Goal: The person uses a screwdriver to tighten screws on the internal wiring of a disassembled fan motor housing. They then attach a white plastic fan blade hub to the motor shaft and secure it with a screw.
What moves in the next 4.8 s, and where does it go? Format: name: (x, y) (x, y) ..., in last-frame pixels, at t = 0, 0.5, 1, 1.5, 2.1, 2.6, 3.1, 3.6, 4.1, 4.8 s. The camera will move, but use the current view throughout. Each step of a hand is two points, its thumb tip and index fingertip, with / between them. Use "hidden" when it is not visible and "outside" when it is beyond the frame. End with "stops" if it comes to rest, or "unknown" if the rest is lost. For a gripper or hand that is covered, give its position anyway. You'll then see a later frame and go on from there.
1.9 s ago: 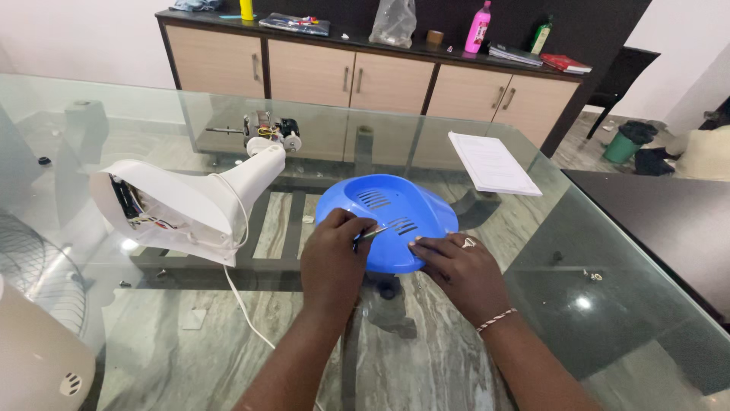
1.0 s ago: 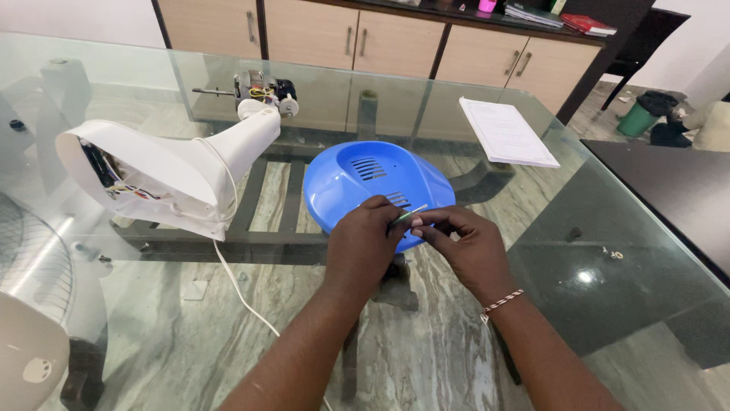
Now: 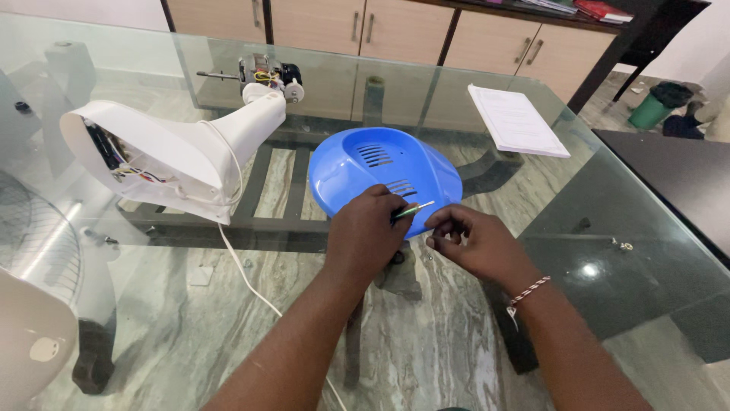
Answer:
green-handled screwdriver: (408, 212) (407, 219) (381, 197) (246, 206) (243, 202) (269, 184) (288, 163) (342, 165) (375, 162) (422, 159)
white fan housing with motor: (173, 156) (173, 156) (173, 156) (173, 156) (173, 156) (173, 156) (201, 160) (243, 153) (265, 153) (295, 145)
left hand: (411, 216)/(406, 209) (414, 219)/(405, 215) (389, 198)/(388, 182) (251, 208)/(258, 202) (257, 198)/(250, 184) (247, 198)/(235, 174) (274, 224)/(269, 189) (223, 217)/(215, 196) (240, 216)/(188, 180) (252, 188)/(224, 158)
right hand: (432, 243)/(430, 230) (441, 225)/(442, 231) (452, 219)/(443, 220) (470, 213)/(463, 213) (331, 227)/(332, 206) (263, 204)/(277, 199) (252, 183)/(290, 170) (323, 170)/(341, 165) (356, 162)/(367, 165) (397, 152)/(405, 167)

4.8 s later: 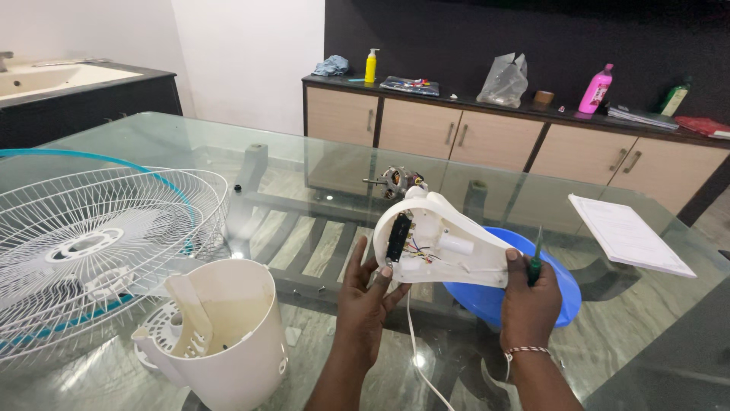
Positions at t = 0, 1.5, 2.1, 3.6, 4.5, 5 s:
green-handled screwdriver: (535, 260) (596, 289) (624, 289) (436, 322) (429, 311) (427, 308)
blue plastic fan base plate: (513, 280) (525, 289) (546, 291) (555, 289) stops
white fan housing with motor: (436, 240) (466, 238) (473, 251) (462, 261) stops
left hand: (388, 269)/(364, 240) (422, 278)/(408, 256) (422, 277)/(413, 246) (406, 267)/(410, 265) (400, 265)/(404, 262) (399, 265)/(407, 267)
right hand: (511, 252)/(516, 264) (569, 289)/(589, 276) (603, 281)/(627, 282) (437, 332)/(435, 313) (429, 321)/(422, 298) (430, 319)/(422, 303)

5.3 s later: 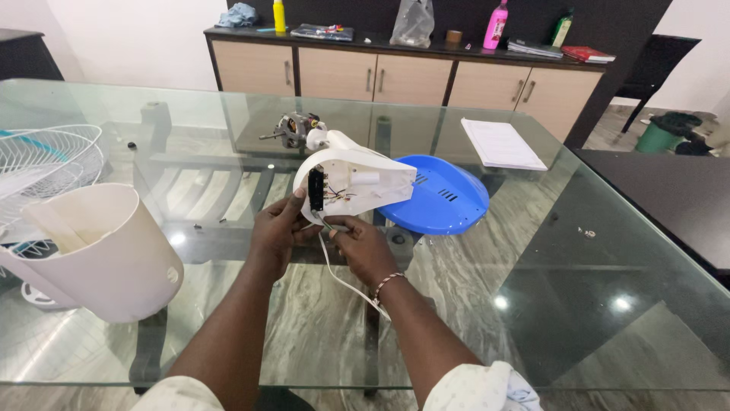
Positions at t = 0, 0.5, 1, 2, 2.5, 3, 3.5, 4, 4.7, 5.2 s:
right hand: (332, 233)/(324, 222) (337, 233)/(327, 224) (337, 232)/(330, 223) (339, 230)/(330, 231) (339, 227)/(329, 232) (333, 225)/(321, 225) (330, 239)/(331, 240) (330, 227)/(319, 220) (325, 227)/(330, 224) (325, 223)/(321, 222)

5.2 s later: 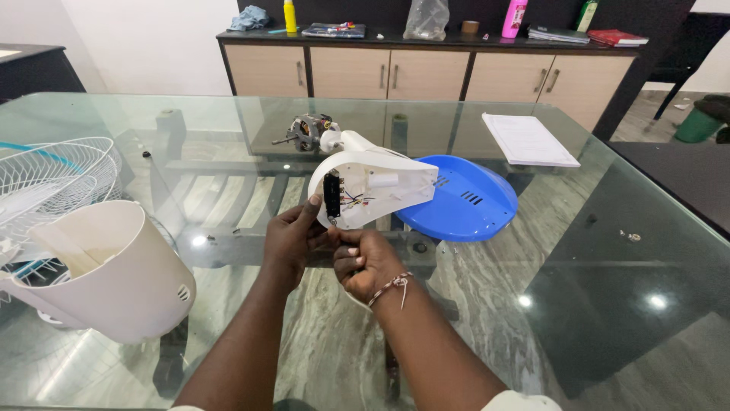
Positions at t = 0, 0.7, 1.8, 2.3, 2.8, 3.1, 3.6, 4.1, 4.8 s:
green-handled screwdriver: (339, 236) (338, 225) hidden (338, 236) (347, 248) (339, 236) (346, 249) (349, 252) (364, 226)
right hand: (338, 230)/(333, 229) (333, 226)/(349, 226) (324, 237)/(329, 245) (330, 222)/(326, 218) (334, 226)/(329, 222) (331, 235)/(331, 225) (333, 226)/(333, 225) (334, 232)/(336, 222) (335, 221)/(344, 228)

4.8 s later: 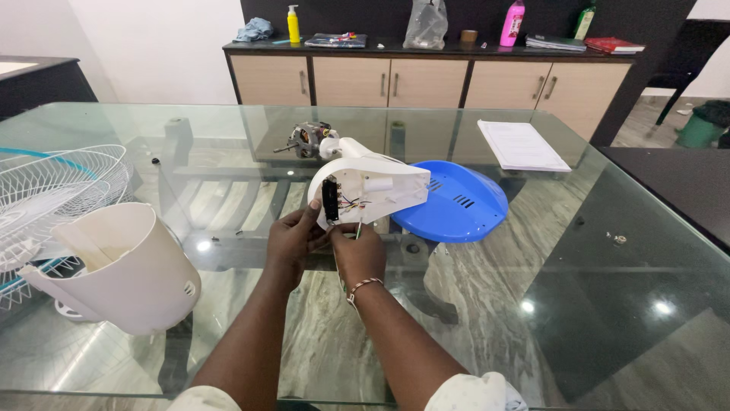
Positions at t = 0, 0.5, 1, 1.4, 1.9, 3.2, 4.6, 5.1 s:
right hand: (330, 227)/(340, 233) (332, 225)/(338, 231) (333, 220)/(341, 230) (330, 224)/(341, 231) (330, 224)/(339, 231) (330, 225)/(339, 230) (326, 229)/(339, 238) (347, 246)/(358, 242)

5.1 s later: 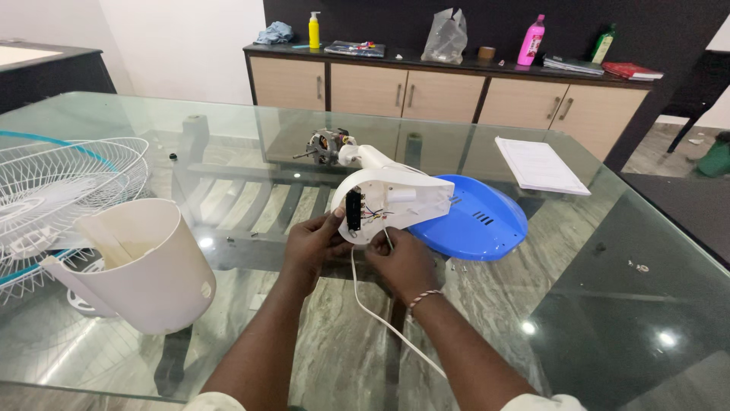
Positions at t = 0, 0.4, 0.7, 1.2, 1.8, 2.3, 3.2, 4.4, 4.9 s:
green-handled screwdriver: (390, 242) (403, 255) (405, 254) (430, 263) (416, 241) (416, 243) (370, 231) (369, 226) (367, 225)
left hand: (338, 210)/(346, 218) (337, 211)/(346, 216) (337, 211)/(345, 217) (339, 212)/(345, 219) (342, 214)/(339, 214) (347, 216)/(346, 217) (348, 216)/(338, 196) stops
right hand: (368, 252)/(378, 249) (384, 271)/(393, 265) (385, 271)/(394, 265) (427, 235)/(415, 244) (419, 244)/(401, 238) (412, 245)/(409, 238) (368, 239)/(363, 213) (369, 233)/(365, 211) (370, 233)/(365, 211)

